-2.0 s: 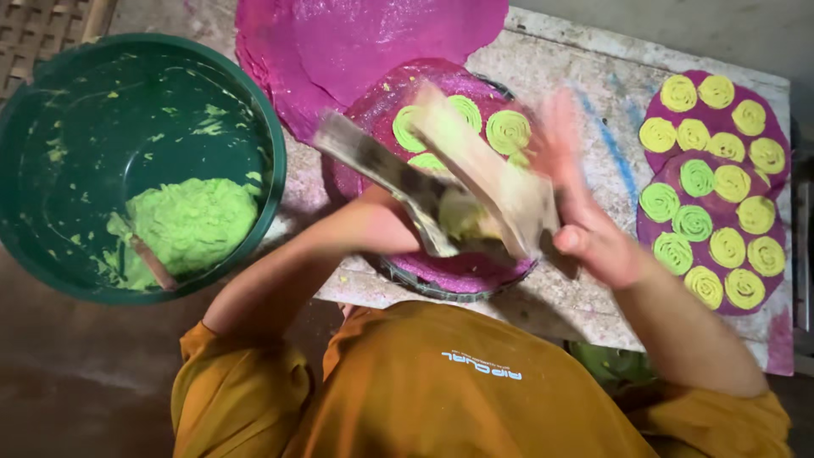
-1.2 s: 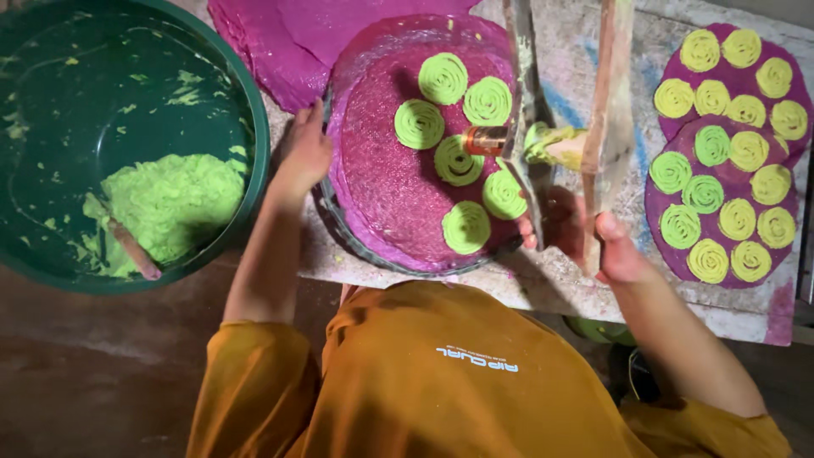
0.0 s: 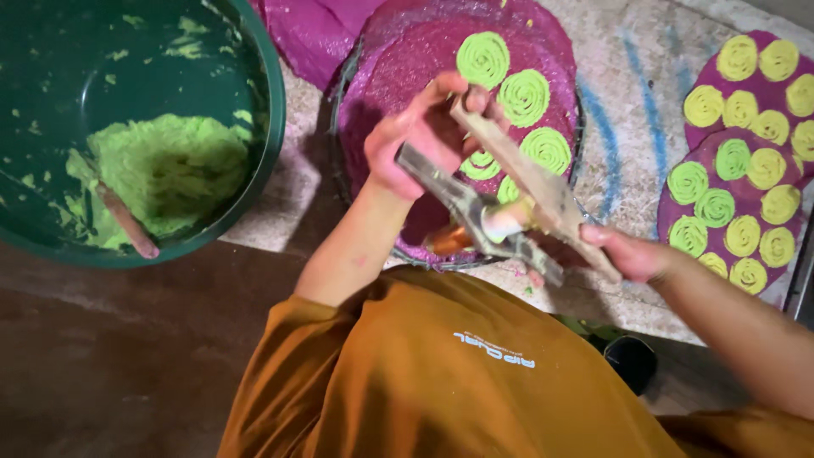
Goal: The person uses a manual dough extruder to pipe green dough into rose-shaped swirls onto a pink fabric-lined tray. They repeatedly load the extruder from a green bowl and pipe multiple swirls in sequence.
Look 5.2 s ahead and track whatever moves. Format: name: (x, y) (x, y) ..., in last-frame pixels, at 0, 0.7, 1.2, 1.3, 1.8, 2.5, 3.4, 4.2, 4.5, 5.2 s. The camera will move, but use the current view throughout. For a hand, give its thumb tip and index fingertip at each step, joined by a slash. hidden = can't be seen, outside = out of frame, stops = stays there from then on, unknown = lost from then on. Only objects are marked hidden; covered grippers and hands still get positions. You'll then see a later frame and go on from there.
wooden dough extruder: (509, 210) (468, 169) (454, 164) (462, 171) (459, 154) (527, 140) (630, 148) (647, 161) (642, 158) (726, 171)
left hand: (397, 113)/(455, 86) (352, 94)/(376, 78) (332, 62)/(363, 64) (333, 78)/(365, 78) (330, 53)/(368, 53) (428, 191)/(426, 143) (408, 185)/(380, 115) (594, 275)/(586, 265) (590, 270)/(608, 256) (573, 169)/(564, 134)
right hand: (581, 227)/(524, 244) (533, 197)/(521, 207) (525, 199)/(515, 205) (530, 208)/(513, 223) (520, 191)/(509, 192) (601, 189)/(537, 197) (570, 242)/(571, 247) (582, 237)/(576, 261) (595, 224)/(580, 251) (698, 229)/(581, 205)

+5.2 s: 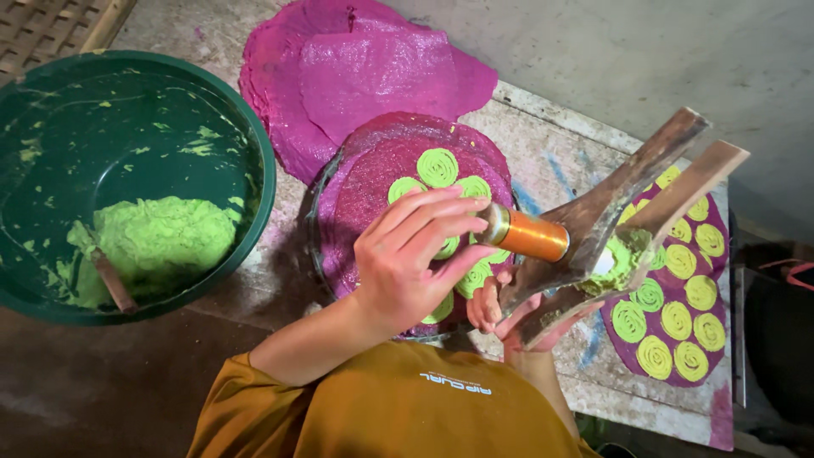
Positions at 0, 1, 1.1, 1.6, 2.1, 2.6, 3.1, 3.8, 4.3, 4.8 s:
wooden dough extruder: (604, 254) (569, 232) (573, 243) (572, 248) (461, 264) (437, 249) (444, 250) (457, 240) (435, 250) (442, 223)
left hand: (490, 246)/(477, 220) (333, 186)/(302, 173) (252, 189)/(222, 171) (256, 198)/(229, 155) (386, 195)/(416, 169) (355, 180)/(369, 177) (350, 182)/(368, 179) (357, 169)/(382, 163) (336, 174)/(359, 172) (347, 137)/(374, 137)
right hand: (610, 308)/(515, 285) (535, 307)/(526, 293) (534, 313)/(535, 310) (570, 313)/(508, 306) (515, 290)/(484, 325) (479, 275)/(474, 289) (498, 279)/(495, 304) (507, 269)/(509, 295) (486, 280)/(478, 306) (484, 251)/(484, 268)

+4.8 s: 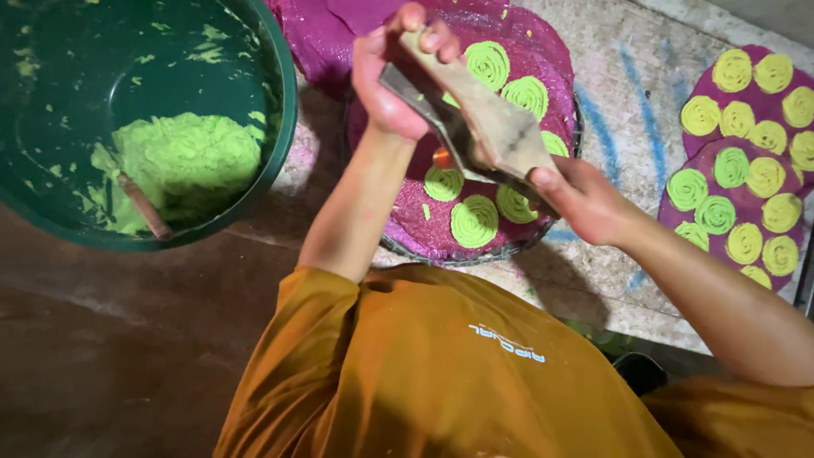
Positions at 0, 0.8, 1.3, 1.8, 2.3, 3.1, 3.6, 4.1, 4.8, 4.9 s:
wooden dough extruder: (490, 137) (548, 141) (548, 131) (528, 113) (540, 110) (582, 130) (600, 135) (637, 130) (605, 122) (594, 122)
left hand: (378, 30)/(411, 29) (447, 17)/(487, 29) (473, 141)/(484, 106) (469, 132)/(472, 96) (415, 162)/(421, 138) (403, 181)/(413, 168) (427, 223)/(417, 217) (220, 149)/(216, 129) (390, 203)/(359, 184) (388, 193)/(365, 173)
right hand: (537, 170)/(532, 188) (599, 186)/(593, 210) (603, 177)/(575, 183) (574, 153)/(545, 168) (598, 162)/(541, 165) (632, 186)/(560, 170) (647, 198)/(583, 178) (680, 192)/(599, 179) (655, 178)/(582, 167) (643, 173)/(571, 165)

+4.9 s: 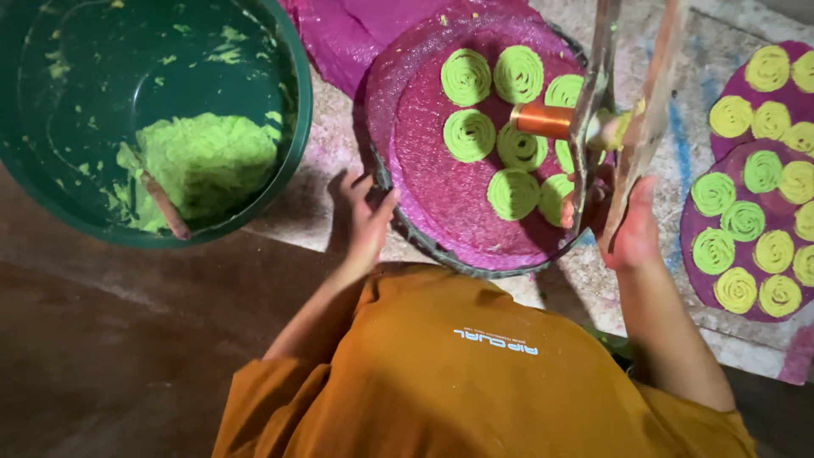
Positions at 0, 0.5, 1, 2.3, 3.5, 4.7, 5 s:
wooden dough extruder: (610, 127) (567, 132) (455, 155) (413, 129) (446, 95) (414, 70) (463, 40)
round tray lined with pink fabric: (483, 140) (477, 149) (474, 155) stops
left hand: (399, 193)/(378, 172) (417, 215)/(379, 180) (309, 63)/(369, 62) (272, 50)/(314, 59) outside/(353, 12) (378, 112)/(355, 62) (400, 71)/(389, 30)
right hand: (660, 181)/(585, 170) (623, 182)/(562, 174) (503, 160)/(492, 203) (467, 144)/(474, 167) (499, 113)/(505, 132) (465, 104)/(462, 108) (513, 78)/(498, 92)

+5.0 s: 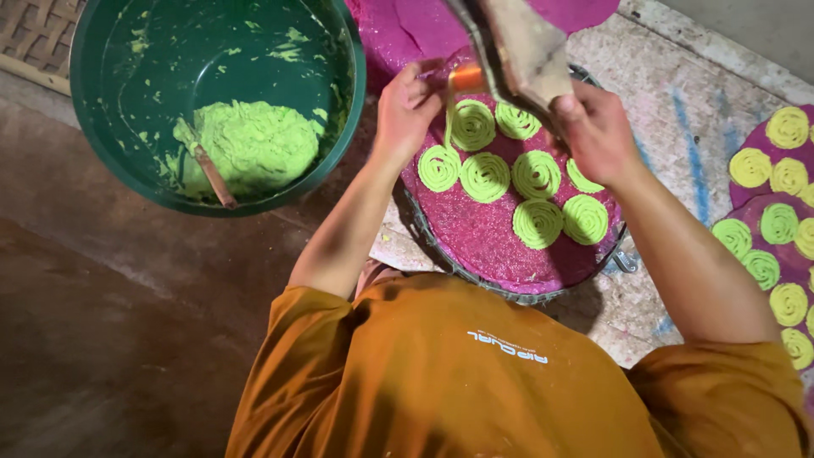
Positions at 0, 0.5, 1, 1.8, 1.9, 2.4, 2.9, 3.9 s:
wooden dough extruder: (519, 61) (600, 106) (598, 137) (606, 151) (606, 150) (614, 152) (495, 198) (221, 158)
round tray lined with pink fabric: (514, 172) (514, 172) (514, 172) (514, 172) (514, 172) (507, 168) (501, 152) (501, 152)
left hand: (454, 85)/(449, 47) (402, 143)/(405, 128) (417, 195)/(421, 176) (432, 205)/(424, 181) (436, 201)/(429, 177) (430, 221)/(394, 175) (472, 238)/(478, 159) (263, 226)/(284, 198)
right hand: (564, 98)/(544, 114) (642, 158)/(588, 154) (634, 190)/(582, 176) (638, 202)/(581, 191) (635, 202)/(581, 190) (646, 196)/(583, 192) (539, 252)/(543, 221) (394, 182)/(398, 162)

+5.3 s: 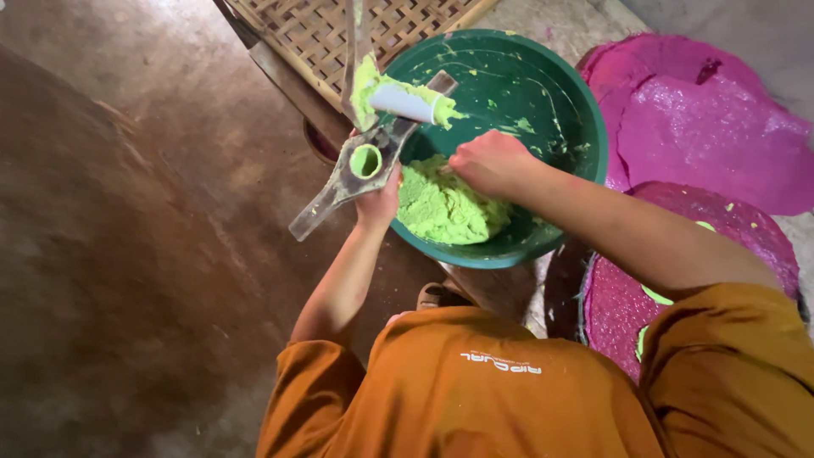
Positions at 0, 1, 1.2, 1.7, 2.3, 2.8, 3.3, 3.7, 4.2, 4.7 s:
wooden dough extruder: (371, 140) (465, 198) (428, 167) (414, 153) (403, 137) (405, 119) (356, 81) (637, 296) (715, 420) (774, 378)
wooden-handled dough spatula: (448, 169) (507, 224) (563, 205) (569, 201) (551, 186) (505, 187) (483, 202) (436, 228) stops
left hand: (402, 146)/(365, 111) (476, 213)/(482, 168) (443, 196)/(443, 147) (443, 173)/(440, 136) (429, 151)/(421, 112) (431, 132)/(420, 94) (393, 118)/(373, 82) (575, 327)/(608, 284) (668, 418)/(707, 388) (702, 308)/outside
right hand: (467, 172)/(469, 171) (529, 241)/(514, 218) (607, 237)/(591, 221) (613, 236)/(595, 212) (576, 219)/(558, 194) (511, 208)/(504, 168) (494, 220)/(465, 190) outside outside outside/(719, 397)

